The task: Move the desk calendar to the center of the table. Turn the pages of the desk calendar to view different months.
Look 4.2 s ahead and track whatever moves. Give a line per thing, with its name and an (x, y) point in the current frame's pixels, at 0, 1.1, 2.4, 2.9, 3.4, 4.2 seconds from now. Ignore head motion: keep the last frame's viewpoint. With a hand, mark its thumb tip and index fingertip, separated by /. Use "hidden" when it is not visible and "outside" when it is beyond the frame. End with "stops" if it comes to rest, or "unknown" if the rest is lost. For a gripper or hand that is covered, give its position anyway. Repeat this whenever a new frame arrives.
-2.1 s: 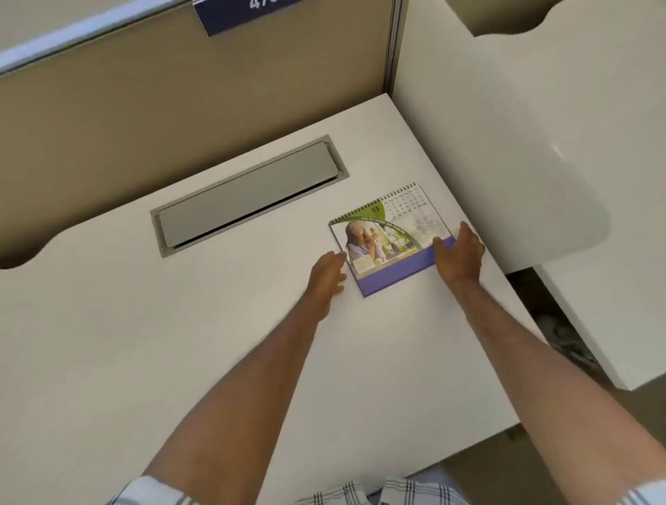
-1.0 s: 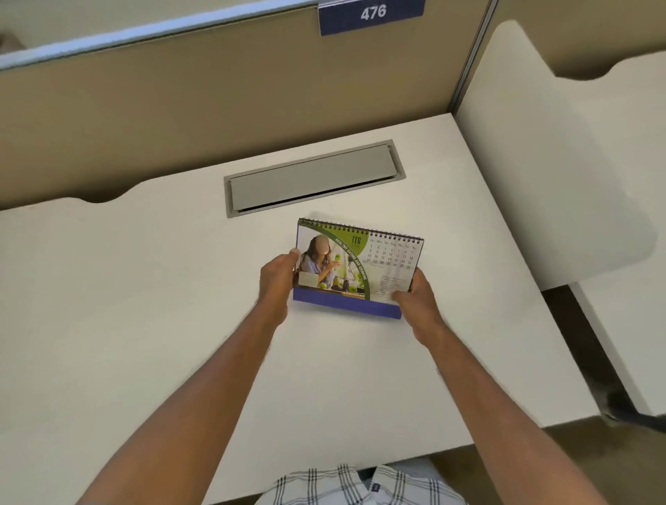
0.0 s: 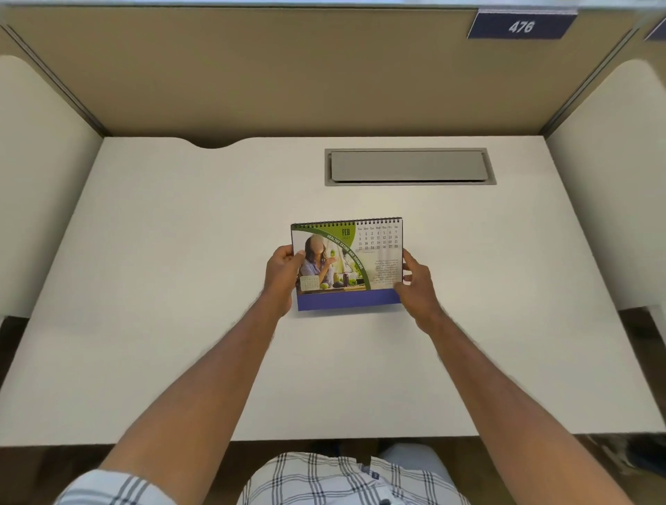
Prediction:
left hand: (299, 255)/(303, 252) (296, 243)/(304, 243) (301, 239)/(308, 242) stops
right hand: (396, 279)/(397, 249) (397, 265)/(409, 262) (397, 226)/(396, 212) (397, 226)/(400, 225) (400, 273)/(409, 255) (394, 265)/(396, 262)

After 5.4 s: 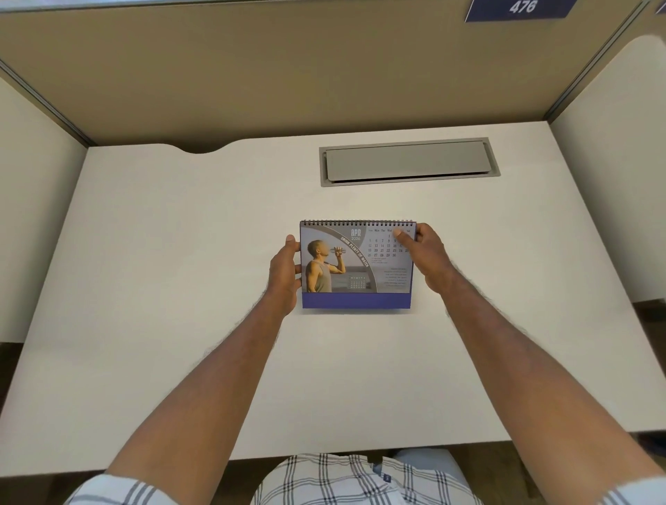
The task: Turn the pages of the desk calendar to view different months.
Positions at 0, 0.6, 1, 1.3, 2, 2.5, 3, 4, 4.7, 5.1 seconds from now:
left hand: (292, 239)/(311, 247) (296, 240)/(313, 247) (294, 240)/(311, 247) (293, 241)/(311, 247) (294, 243)/(310, 249) (292, 242)/(312, 249) (299, 252)/(312, 251) stops
right hand: (397, 230)/(403, 234) (407, 284)/(414, 258) (404, 283)/(410, 265) (406, 280)/(412, 261) (400, 276)/(412, 269) (425, 249)/(405, 253) (406, 223)/(403, 198) (406, 269)/(417, 249) (407, 275)/(415, 264) (406, 278)/(413, 265)

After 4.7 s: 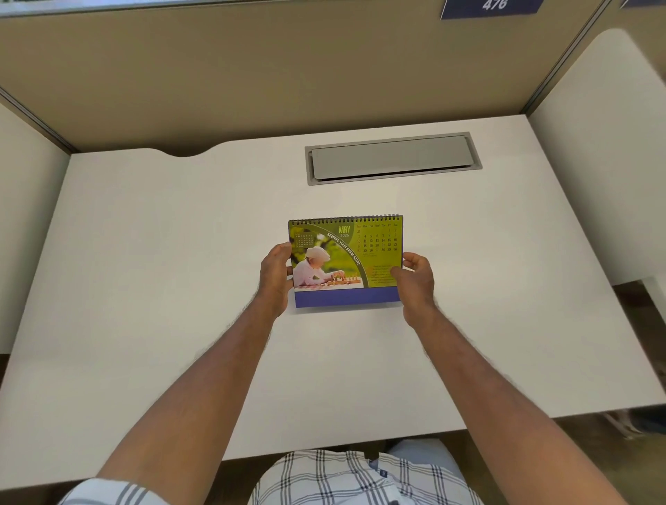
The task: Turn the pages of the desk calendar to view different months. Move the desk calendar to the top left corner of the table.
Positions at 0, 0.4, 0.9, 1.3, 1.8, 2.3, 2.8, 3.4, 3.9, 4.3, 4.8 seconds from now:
spiral desk calendar with purple base: (347, 261) (346, 261) (347, 261) (346, 260) (346, 262) (346, 263) (347, 265) (343, 272) (348, 283) (348, 286) (316, 269)
left hand: (288, 247)/(300, 246) (288, 248)/(300, 247) (287, 247)/(298, 247) (286, 246)/(301, 248) (285, 246)/(299, 248) (283, 245)/(299, 247) (283, 246)/(299, 246) (286, 257)/(293, 261) (290, 249)/(288, 240) (292, 253)/(287, 243) (251, 246)/(246, 238)
right hand: (395, 268)/(402, 257) (394, 271)/(400, 257) (399, 262)/(405, 262) (405, 254)/(402, 259) (417, 196)/(380, 205) (387, 221)/(387, 223) (393, 231)/(392, 240) (401, 262)/(398, 240) (402, 282)/(399, 251) (395, 305)/(399, 289) (368, 282)/(362, 269)

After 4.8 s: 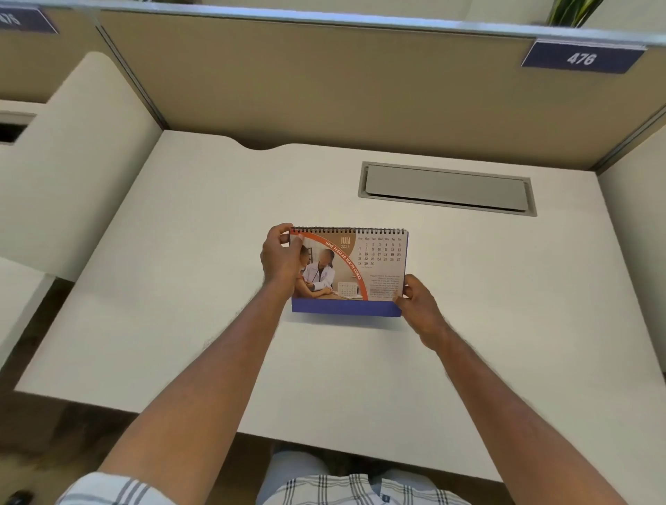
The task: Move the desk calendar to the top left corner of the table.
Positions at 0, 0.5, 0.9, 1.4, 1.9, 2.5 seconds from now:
spiral desk calendar with purple base: (348, 272) (257, 216) (206, 165) (191, 146) stops
left hand: (295, 237)/(292, 229) (198, 186)/(196, 180) (151, 133)/(152, 128) (136, 123)/(135, 120) (132, 129)/(129, 125) (136, 134)/(133, 130)
right hand: (394, 296)/(390, 284) (301, 234)/(298, 223) (247, 194)/(247, 179) (234, 170)/(234, 156) (229, 166)/(232, 151) (229, 168)/(232, 151)

